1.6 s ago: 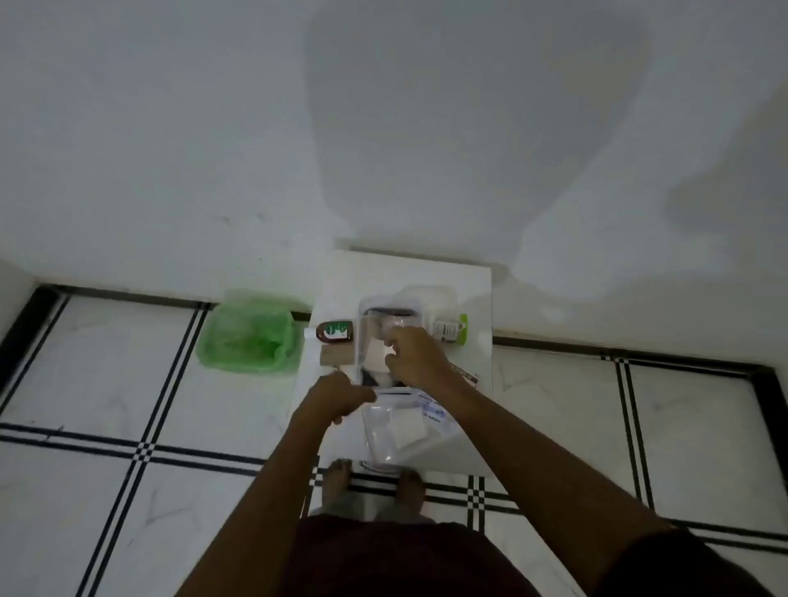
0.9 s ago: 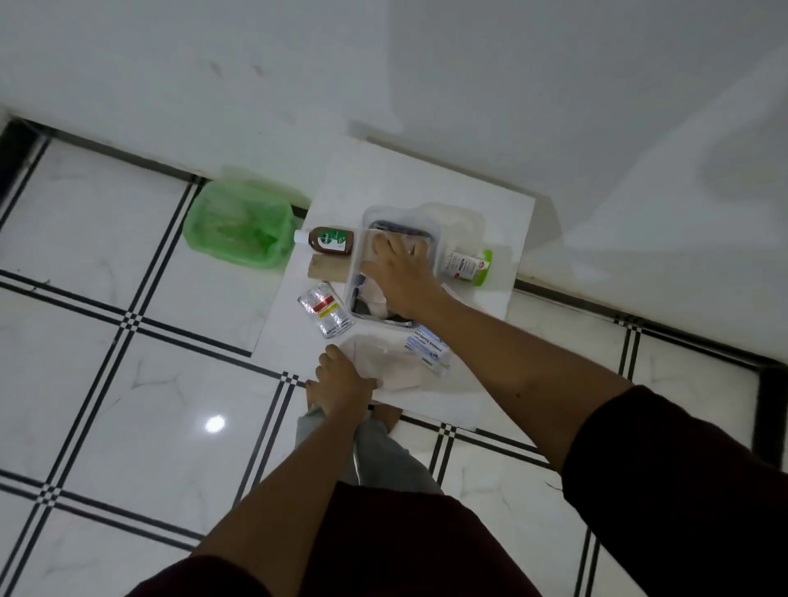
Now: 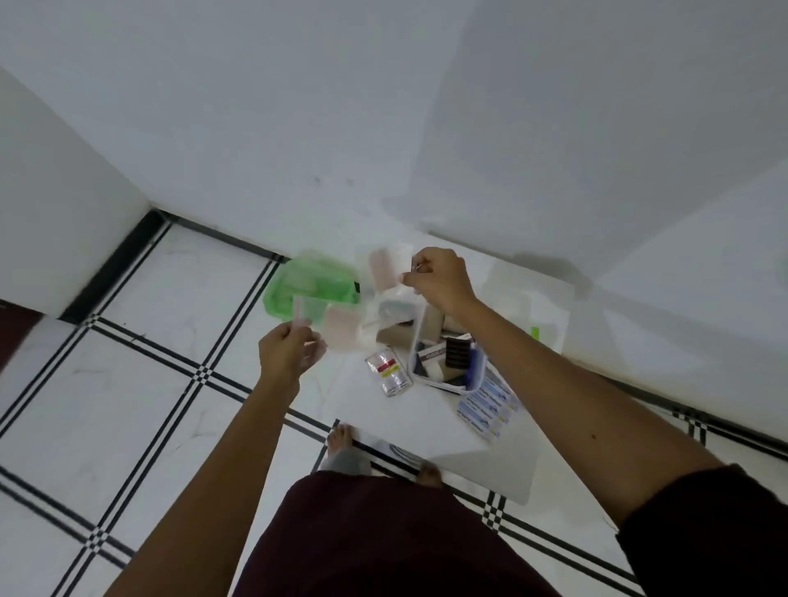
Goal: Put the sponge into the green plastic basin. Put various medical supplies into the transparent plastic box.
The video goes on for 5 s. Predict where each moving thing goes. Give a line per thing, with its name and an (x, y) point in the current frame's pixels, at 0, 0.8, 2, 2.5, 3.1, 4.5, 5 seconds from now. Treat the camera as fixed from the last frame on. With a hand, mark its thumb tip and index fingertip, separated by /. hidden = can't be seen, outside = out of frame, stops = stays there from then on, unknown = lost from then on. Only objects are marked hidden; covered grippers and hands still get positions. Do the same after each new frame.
beige sponge pad in clear wrapper: (337, 325) (282, 286) hidden (304, 307) stops
beige sponge pad in clear wrapper: (384, 268) (326, 305) hidden (320, 296) stops
brown antiseptic bottle: (396, 308) (396, 308) (396, 308) (396, 308) (396, 308) (404, 312) (414, 275)
cotton swab jar with green lid: (534, 334) (534, 334) (534, 334) (534, 334) (534, 334) (502, 334) (505, 327)
left hand: (312, 329)/(314, 329) (260, 281)/(263, 280) (302, 258)/(305, 251) (364, 308)/(365, 293) (395, 331)/(407, 320) (405, 320)/(402, 307) (419, 284)/(420, 277)
right hand: (403, 281)/(411, 277) (312, 287)/(316, 285) (314, 258)/(319, 256) (401, 312)/(403, 302) (432, 336)/(439, 331) (507, 345)/(505, 316) (495, 336)/(507, 303)

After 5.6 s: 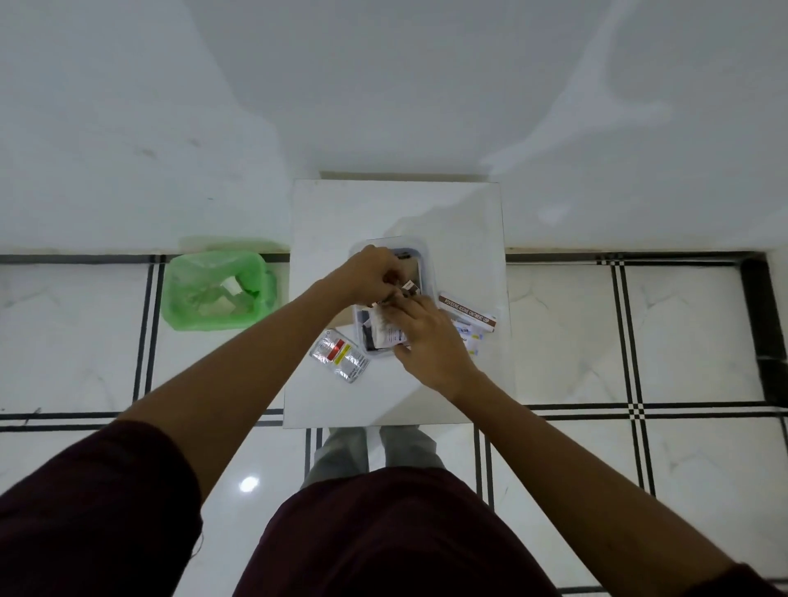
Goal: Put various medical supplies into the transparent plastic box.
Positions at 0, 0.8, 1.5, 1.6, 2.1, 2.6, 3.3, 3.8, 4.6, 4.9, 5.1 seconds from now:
tan bandage roll: (330, 315) (330, 315) (330, 315) (330, 315) (330, 315) (335, 313) (293, 293) (394, 265) (384, 277) (383, 284) (383, 284)
white and brown ointment carton: (467, 313) (467, 313) (467, 313) (467, 313) (467, 313) (452, 307) (456, 304) (474, 290) (407, 247) (378, 257) (377, 260)
left hand: (393, 293)/(396, 290) (401, 282)/(404, 284) (387, 267)/(389, 262) (358, 265)/(362, 259) (320, 387)/(328, 359) (329, 337)/(325, 307) (305, 304)/(285, 283) (386, 282)/(386, 257) (369, 273)/(372, 256) (348, 273)/(352, 248) (356, 272)/(361, 260)
right hand: (399, 347)/(385, 312) (410, 341)/(405, 328) (432, 324)/(434, 311) (451, 321)/(453, 307) (440, 376)/(442, 338) (455, 339)/(457, 321) (468, 317)/(467, 308) (465, 297)/(477, 291) (408, 257)/(411, 231) (395, 259)/(380, 242) (390, 265)/(376, 253)

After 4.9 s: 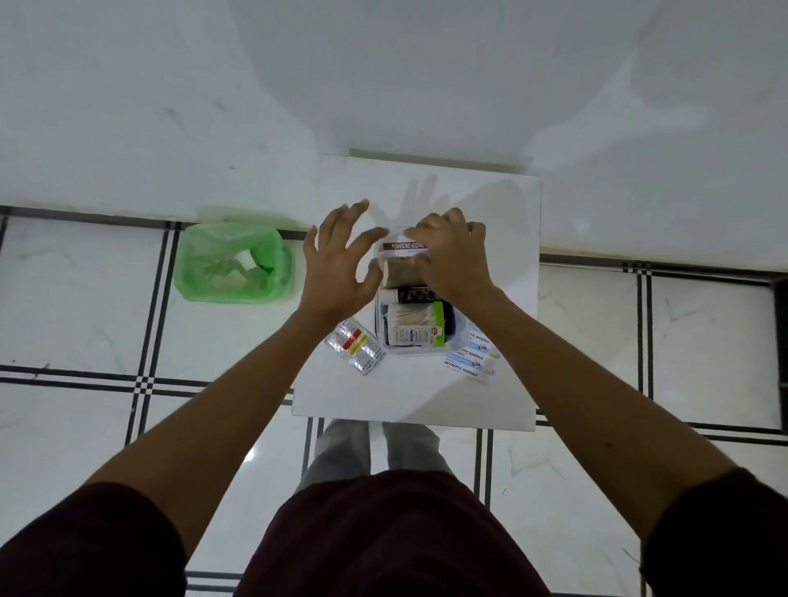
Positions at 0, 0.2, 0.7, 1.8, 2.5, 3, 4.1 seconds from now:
silver pill strip: (356, 346) (356, 346) (356, 346) (361, 350) (354, 334) (420, 290) (437, 259)
blue and white adhesive bandage strips: (474, 352) (474, 352) (474, 352) (469, 348) (479, 345) (485, 295) (412, 273)
left hand: (375, 261)/(381, 234) (383, 261)/(389, 248) (388, 271)/(394, 261) (347, 363)/(360, 323) (344, 339)/(339, 338) (402, 273)/(401, 272) (376, 293)/(379, 288)
right hand: (426, 250)/(411, 231) (420, 256)/(406, 241) (448, 265)/(446, 270) (464, 361)/(484, 311) (486, 346)/(487, 358) (479, 287)/(499, 286) (491, 253)/(487, 270)

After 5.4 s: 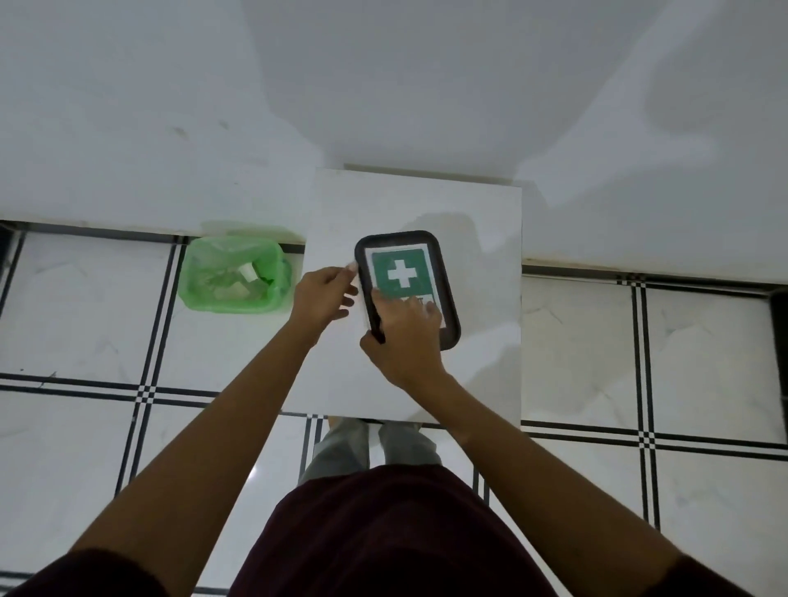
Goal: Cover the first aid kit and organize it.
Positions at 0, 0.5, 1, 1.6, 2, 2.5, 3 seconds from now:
left hand: (356, 265)/(359, 279) (361, 267)/(355, 275) (372, 294)/(369, 311) (375, 281)/(370, 305) (369, 236)/(375, 271) (372, 235)/(367, 270) (382, 217)/(373, 258)
right hand: (369, 329)/(377, 297) (447, 301)/(467, 290) (441, 269)/(443, 295) (449, 274)/(440, 295) (448, 238)/(442, 270) (448, 236)/(427, 265) (448, 237)/(423, 268)

